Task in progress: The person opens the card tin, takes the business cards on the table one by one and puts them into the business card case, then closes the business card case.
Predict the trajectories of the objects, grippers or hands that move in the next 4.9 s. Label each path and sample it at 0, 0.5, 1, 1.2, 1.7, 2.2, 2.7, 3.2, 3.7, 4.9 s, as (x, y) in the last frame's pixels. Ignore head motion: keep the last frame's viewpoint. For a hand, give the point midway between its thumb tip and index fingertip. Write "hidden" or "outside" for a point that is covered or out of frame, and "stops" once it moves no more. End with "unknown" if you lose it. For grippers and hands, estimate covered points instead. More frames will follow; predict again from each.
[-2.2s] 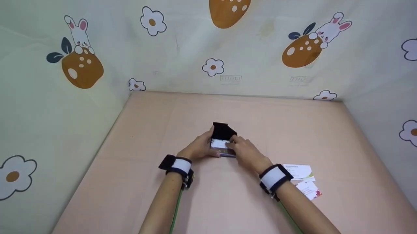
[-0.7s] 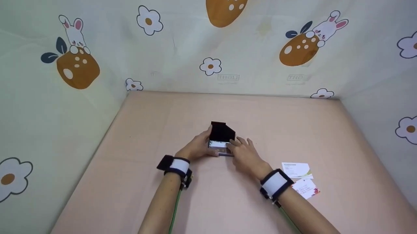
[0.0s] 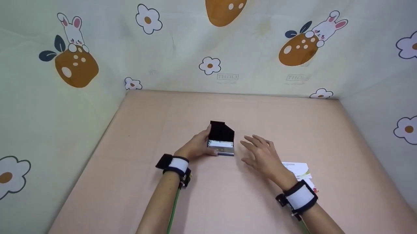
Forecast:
white business card with green corner: (297, 170) (297, 170) (297, 170) (297, 170) (297, 170) (297, 170) (297, 170) (296, 168) (295, 167) (290, 163)
right hand: (239, 152) (255, 161) (270, 165) (275, 169) (289, 173) (295, 173) (299, 172) (298, 170) (298, 169) (293, 167)

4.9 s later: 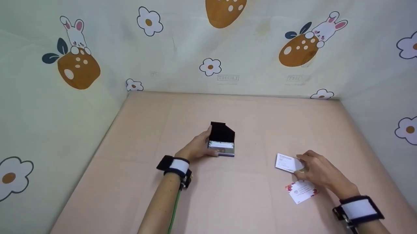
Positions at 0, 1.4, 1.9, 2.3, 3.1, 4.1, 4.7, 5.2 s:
white business card with green corner: (289, 164) (257, 145) (247, 141) (239, 139) (227, 139) (221, 138) stops
right hand: (293, 167) (262, 150) (251, 145) (244, 143) (231, 143) (224, 141) stops

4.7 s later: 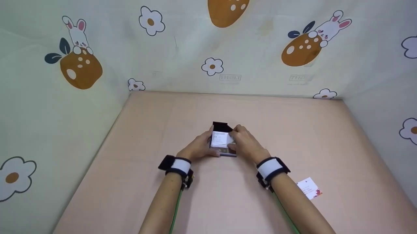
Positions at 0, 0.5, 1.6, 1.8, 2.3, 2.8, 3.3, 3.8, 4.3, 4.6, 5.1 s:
right hand: (226, 142) (226, 142) (226, 148) (226, 149) (226, 150) (226, 151) (238, 163) (252, 172) (271, 181) (281, 188) (297, 196)

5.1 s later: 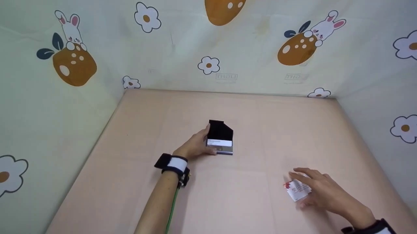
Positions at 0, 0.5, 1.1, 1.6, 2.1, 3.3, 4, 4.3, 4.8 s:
business card with red flowers: (298, 189) (298, 188) (302, 191) (301, 192) (297, 183) (273, 156) (258, 142) (250, 137) (239, 133)
right hand: (292, 193) (300, 190) (303, 192) (304, 197) (300, 188) (278, 160) (262, 146) (254, 141) (243, 137)

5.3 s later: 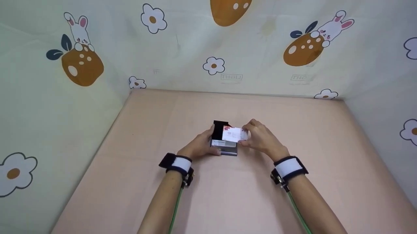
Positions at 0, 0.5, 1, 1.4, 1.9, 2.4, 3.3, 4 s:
business card with red flowers: (235, 135) (226, 137) (224, 138) (223, 139) (223, 141) (223, 143) (224, 143) hidden
right hand: (239, 139) (230, 139) (228, 141) (226, 142) (225, 144) (223, 149) (234, 136) (235, 146)

